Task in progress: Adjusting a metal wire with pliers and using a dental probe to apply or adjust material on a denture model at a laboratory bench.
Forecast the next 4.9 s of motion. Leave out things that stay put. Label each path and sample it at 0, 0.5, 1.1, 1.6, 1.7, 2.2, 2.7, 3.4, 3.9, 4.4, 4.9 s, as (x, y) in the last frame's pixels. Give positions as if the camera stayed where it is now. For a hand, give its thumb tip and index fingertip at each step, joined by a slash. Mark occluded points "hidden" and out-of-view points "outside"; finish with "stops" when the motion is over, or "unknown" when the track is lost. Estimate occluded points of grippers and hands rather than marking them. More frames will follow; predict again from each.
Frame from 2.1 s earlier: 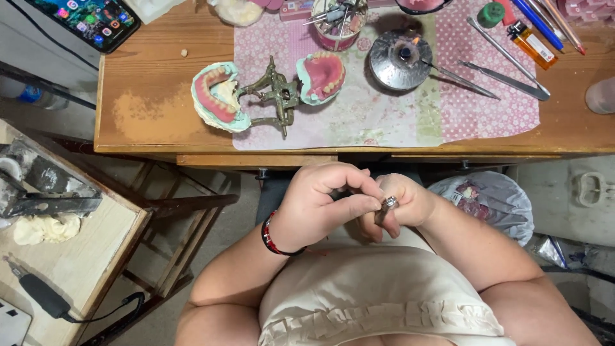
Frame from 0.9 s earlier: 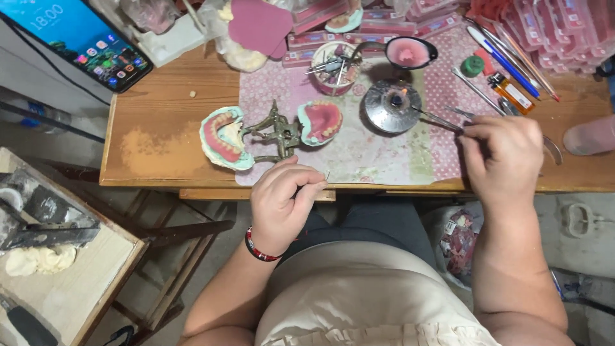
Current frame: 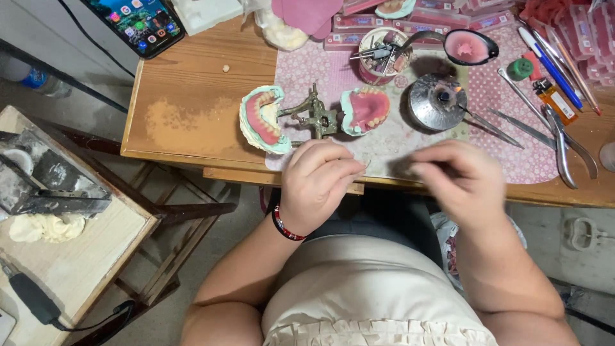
small bent metal wire: (367, 164) (364, 146) (360, 127) (358, 127) (357, 127) hidden hidden hidden hidden hidden hidden
left hand: (357, 165)/(360, 167) (352, 161)/(351, 157) (355, 132)/(358, 112) (353, 130)/(357, 114) (354, 129)/(357, 114) (352, 131)/(355, 115) (352, 129)/(359, 114) (354, 130)/(356, 113) stops
right hand: (416, 164)/(419, 159) (377, 150)/(377, 147) (370, 132)/(365, 132) (372, 128)/(364, 129) (372, 125)/(365, 126) (367, 143)/(361, 138) (365, 146)/(360, 129) (366, 123)/(368, 116) (365, 123)/(368, 116) (364, 121)/(367, 116) (358, 124)/(363, 112)

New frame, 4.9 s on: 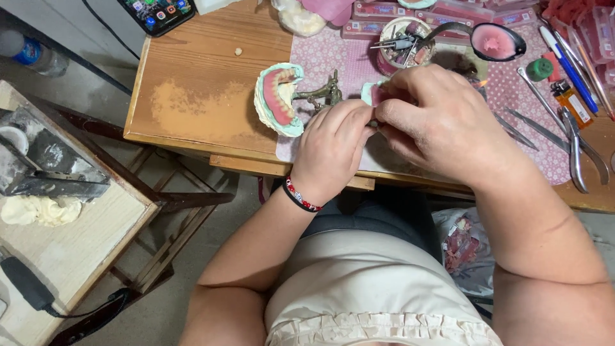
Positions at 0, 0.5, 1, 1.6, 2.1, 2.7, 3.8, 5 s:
metal dental wax probe: (513, 132) (513, 132) (513, 132) (513, 132) (513, 132) (513, 132) (531, 133) (564, 92)
right hand: (378, 122)/(384, 110) (386, 120)/(385, 109) (409, 133)/(423, 115) (390, 152)/(385, 145) (387, 151)/(381, 146) (388, 151)/(381, 148) (514, 148)/(530, 127) (576, 97)/(563, 90)

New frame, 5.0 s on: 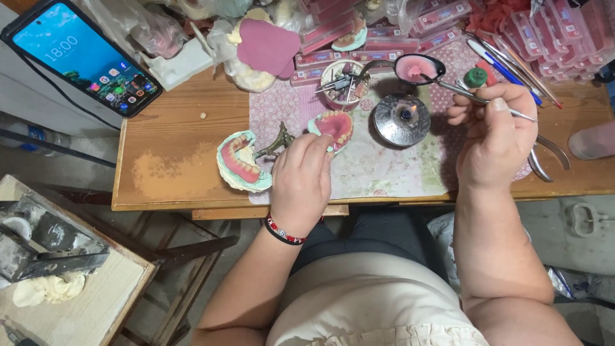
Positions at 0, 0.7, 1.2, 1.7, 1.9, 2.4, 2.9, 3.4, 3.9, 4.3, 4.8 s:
metal dental wax probe: (479, 99) (474, 110) (467, 119) (384, 168) (372, 177) (368, 175) (367, 178) (366, 175) (374, 173) (377, 177) (380, 179)
right hand: (494, 100)/(485, 95) (495, 107)/(478, 105) (488, 117)/(472, 115) (398, 179)/(386, 165) (378, 191)/(367, 176) (376, 190)/(365, 183) (376, 192)/(364, 186) (376, 190)/(364, 181) (386, 189)/(374, 179) (394, 191)/(382, 182) (395, 194)/(384, 184)

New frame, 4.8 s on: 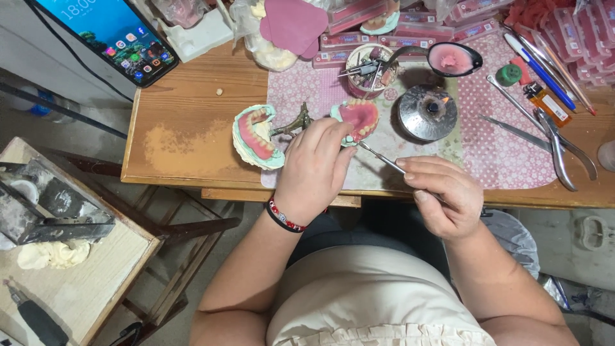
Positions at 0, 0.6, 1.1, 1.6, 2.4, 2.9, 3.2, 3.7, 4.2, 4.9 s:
metal dental wax probe: (403, 171) (400, 171) (400, 170) (409, 167) (531, 98) (516, 100) (524, 105) (505, 117) (420, 157) (393, 168)
right hand: (414, 189)/(404, 178) (415, 189)/(404, 175) (411, 187)/(402, 172) (425, 181)/(412, 166) (550, 102)/(537, 96) (534, 104)/(521, 99) (547, 105)/(527, 100) (529, 115)/(509, 112) (437, 164)/(421, 156) (396, 187)/(386, 178)

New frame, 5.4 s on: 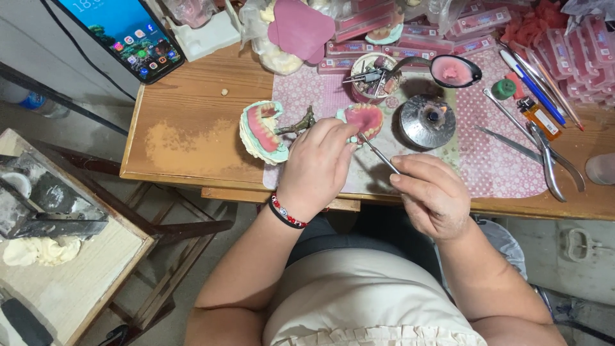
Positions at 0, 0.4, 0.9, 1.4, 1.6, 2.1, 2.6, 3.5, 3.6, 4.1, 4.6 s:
metal dental wax probe: (395, 170) (396, 170) (493, 128) (518, 122) (482, 143) (483, 145) (481, 147) (416, 178) (407, 180) (397, 177) (397, 179)
right hand: (398, 188)/(388, 177) (400, 190)/(392, 175) (509, 149)/(498, 134) (537, 135)/(523, 122) (492, 142)/(487, 138) (491, 146)/(485, 142) (491, 148)/(483, 143) (419, 190)/(413, 176) (406, 193)/(400, 177) (396, 189)/(386, 174) (395, 191)/(385, 177)

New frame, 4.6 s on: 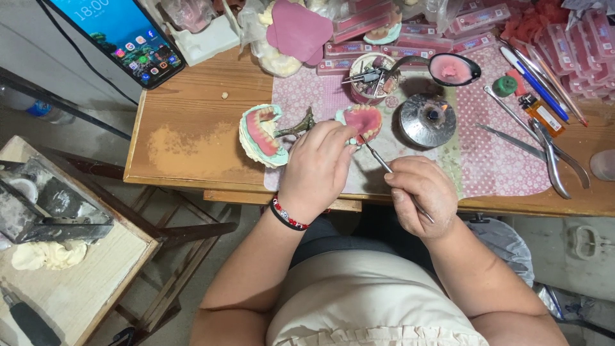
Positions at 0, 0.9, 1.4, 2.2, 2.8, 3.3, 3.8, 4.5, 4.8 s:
metal dental wax probe: (396, 178) (394, 180) (394, 181) (399, 183) (416, 153) (419, 151) (414, 149) (518, 106) (520, 109)
right hand: (394, 190)/(384, 177) (389, 193)/(382, 178) (390, 194)/(382, 178) (396, 194)/(389, 180) (431, 151)/(416, 150) (436, 148)/(420, 148) (432, 147)/(416, 145) (527, 103)/(518, 102) (528, 109)/(520, 106)

